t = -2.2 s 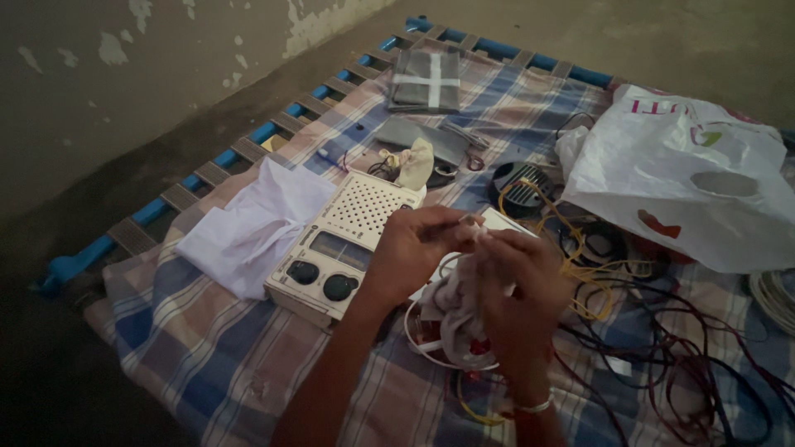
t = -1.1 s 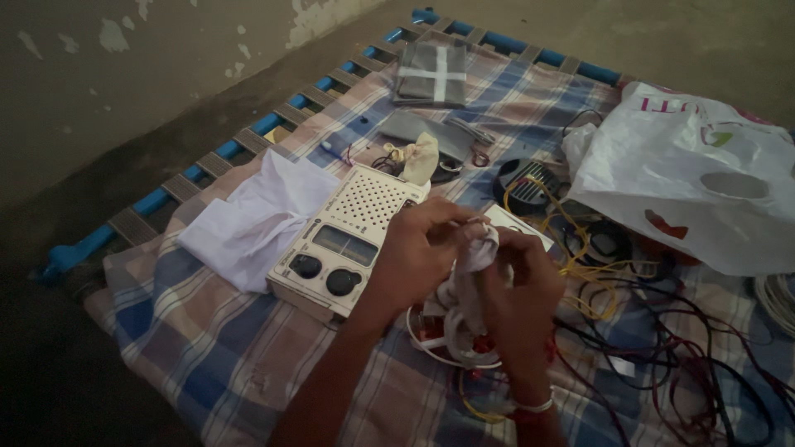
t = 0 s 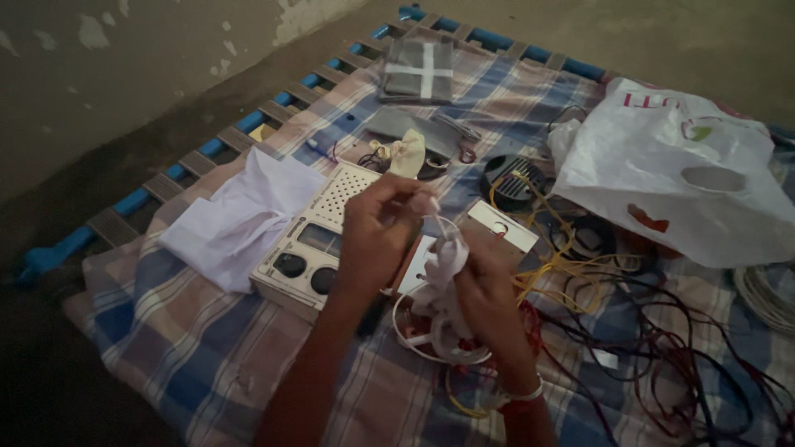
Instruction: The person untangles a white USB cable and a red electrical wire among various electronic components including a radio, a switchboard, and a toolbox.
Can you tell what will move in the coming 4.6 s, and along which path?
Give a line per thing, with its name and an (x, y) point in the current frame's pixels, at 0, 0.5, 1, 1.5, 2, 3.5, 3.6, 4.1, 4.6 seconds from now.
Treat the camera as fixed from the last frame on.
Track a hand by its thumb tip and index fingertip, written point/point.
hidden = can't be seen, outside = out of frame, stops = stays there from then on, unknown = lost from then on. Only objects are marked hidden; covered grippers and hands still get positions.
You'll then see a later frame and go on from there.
white USB cable: (416, 350) (414, 349) (411, 347) (414, 352) (417, 355) (436, 250) (434, 249) (457, 232) (468, 281)
off-white wiping cloth: (440, 292) (437, 290) (442, 292) (447, 300) (453, 303) (493, 345) (490, 344) (496, 353) (496, 343)
left hand: (428, 200)/(434, 195) (446, 214)/(447, 210) (449, 230)/(451, 222) (451, 229)/(451, 220) (457, 228)/(454, 218) (391, 199)/(395, 192) (393, 209)/(388, 179) (487, 293)/(496, 273) (441, 268)/(448, 260)
right hand: (453, 256)/(440, 241) (455, 253)/(448, 242) (455, 244)/(462, 232) (456, 244)/(454, 244) (465, 245)/(463, 248) (492, 297)/(489, 293) (492, 298)/(491, 294) (484, 302)/(483, 276) (504, 301)/(500, 286)

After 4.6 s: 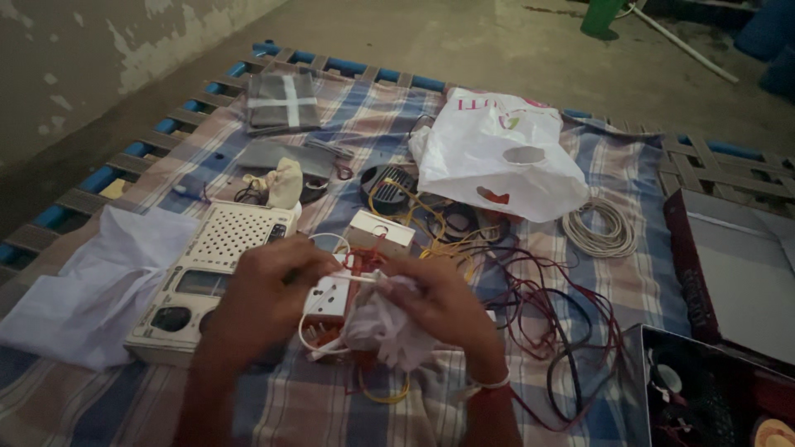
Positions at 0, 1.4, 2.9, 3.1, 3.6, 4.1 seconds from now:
white USB cable: (350, 278) (421, 277) (465, 277) (449, 285) (434, 289) (430, 287)
off-white wiping cloth: (385, 325) (434, 344) (499, 341) (483, 337) (498, 350) (503, 342)
left hand: (323, 272)/(328, 264) (386, 274)/(386, 270) (441, 317)/(454, 293) (434, 309)/(443, 293) (413, 301)/(425, 282) (391, 284)/(394, 279)
right hand: (383, 286)/(379, 276) (467, 296)/(468, 285) (488, 297)/(491, 280) (467, 302)/(470, 290) (455, 302)/(455, 293) (483, 303)/(481, 292)

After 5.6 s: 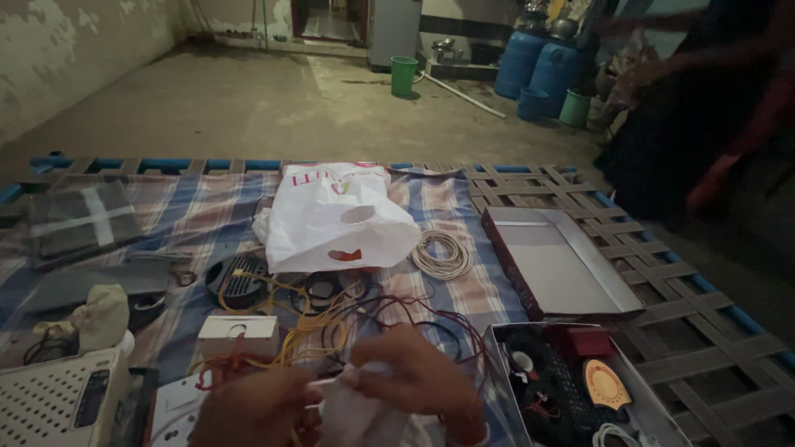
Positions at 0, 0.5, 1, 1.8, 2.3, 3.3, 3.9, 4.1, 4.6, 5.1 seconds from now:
white USB cable: (319, 385) (309, 366) (215, 379) (193, 384) (128, 392) (280, 345) (305, 308) (303, 307) (205, 404) (268, 364)
off-white wiping cloth: (363, 416) (372, 404) (342, 416) (353, 423) (344, 424) (424, 389) (425, 355) (431, 353) (454, 377) (447, 371)
left hand: (313, 402)/(314, 395) (280, 381)/(279, 348) (303, 413)/(319, 366) (311, 400)/(314, 373) (292, 403)/(296, 371) (134, 361)/(147, 347) (186, 350)/(193, 351) (199, 353)/(209, 354) (89, 373)/(96, 373) (198, 360)/(200, 356)
right hand: (350, 382)/(359, 376) (362, 364)/(374, 362) (336, 382)/(337, 368) (327, 381)/(328, 371) (328, 376)/(322, 368) (437, 330)/(439, 331) (469, 278)/(465, 272) (483, 276)/(474, 279) (462, 292)/(472, 284) (327, 393)/(314, 379)

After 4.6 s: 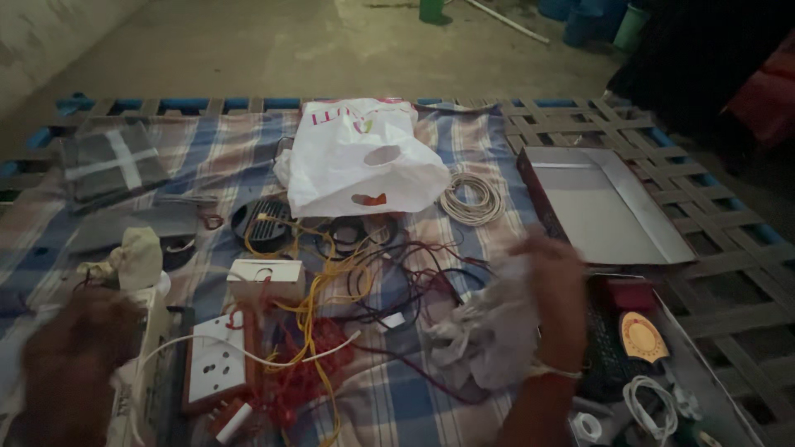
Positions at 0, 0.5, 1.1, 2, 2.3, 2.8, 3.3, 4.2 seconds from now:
white USB cable: (236, 349) (292, 317) (282, 317) (268, 309) (254, 306) (198, 362) (285, 399) (322, 356)
off-white wiping cloth: (484, 335) (468, 348) stops
left hand: (124, 318)/(132, 318) (223, 311)/(225, 307) (256, 305)/(290, 281) (228, 355)/(256, 358) (135, 355)/(176, 348) (161, 341)/(205, 332) (255, 330)/(271, 326) (333, 373)/(329, 381)
right hand: (494, 247)/(505, 238) (353, 348)/(339, 333) (302, 394)/(284, 326) (335, 312)/(338, 316) (450, 289)/(447, 306) (340, 329)/(335, 312) (388, 385)/(369, 375) (372, 310)/(368, 293)

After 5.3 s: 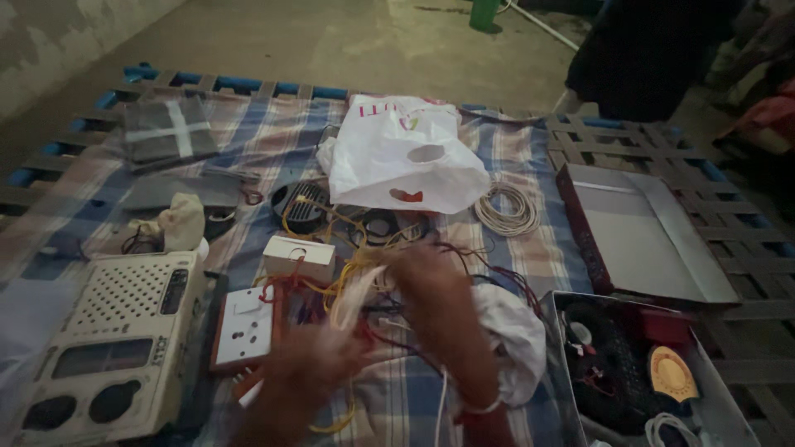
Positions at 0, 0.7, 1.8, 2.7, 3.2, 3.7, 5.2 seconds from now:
white USB cable: (354, 298) (144, 321) (272, 267) (350, 287) (335, 279) (344, 281) (303, 273)
left hand: (354, 360)/(343, 351) outside (205, 288)/(227, 317) (318, 312)/(327, 320) (283, 282)/(279, 325) (283, 291)/(304, 318) (262, 271)/(290, 277)
right hand: (396, 288)/(378, 258) (343, 366)/(326, 337) (379, 361)/(354, 346) (395, 268)/(402, 265) (352, 302)/(341, 295) (359, 269)/(355, 280) (384, 274)/(396, 274)

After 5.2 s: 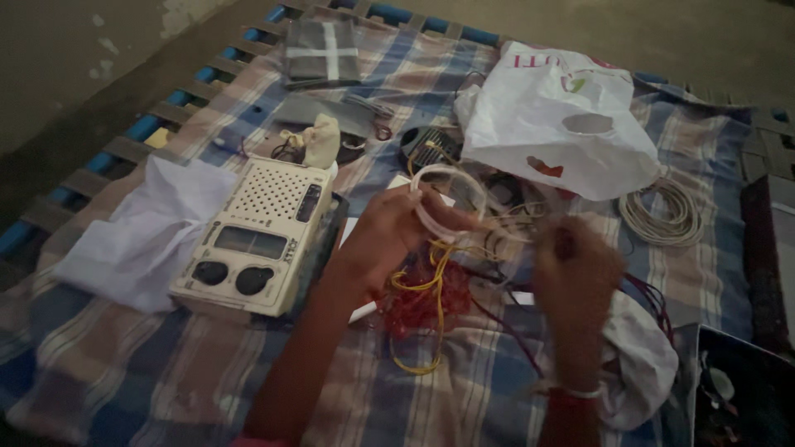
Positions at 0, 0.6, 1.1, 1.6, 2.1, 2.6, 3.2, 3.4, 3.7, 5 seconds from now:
white USB cable: (448, 205) (436, 218) (443, 211) (471, 203) (462, 205) (449, 196) (435, 207) (437, 208) (437, 222) (432, 221)
left hand: (415, 191)/(437, 206) (430, 196)/(471, 209) (445, 205)/(464, 209) (457, 213)/(483, 221) (456, 225)/(474, 219) (440, 201)/(465, 187) (445, 203)/(453, 207) (440, 202)/(449, 206) (426, 184)/(450, 207) (414, 178)/(425, 209)
right hand: (531, 232)/(543, 236) (468, 248)/(487, 242) (448, 245)/(458, 237) (500, 230)/(517, 234) (474, 237)/(487, 237) (441, 238)/(449, 226) (446, 236)/(449, 225) (435, 239)/(443, 225) (437, 237)/(442, 234) (438, 237)/(445, 222)

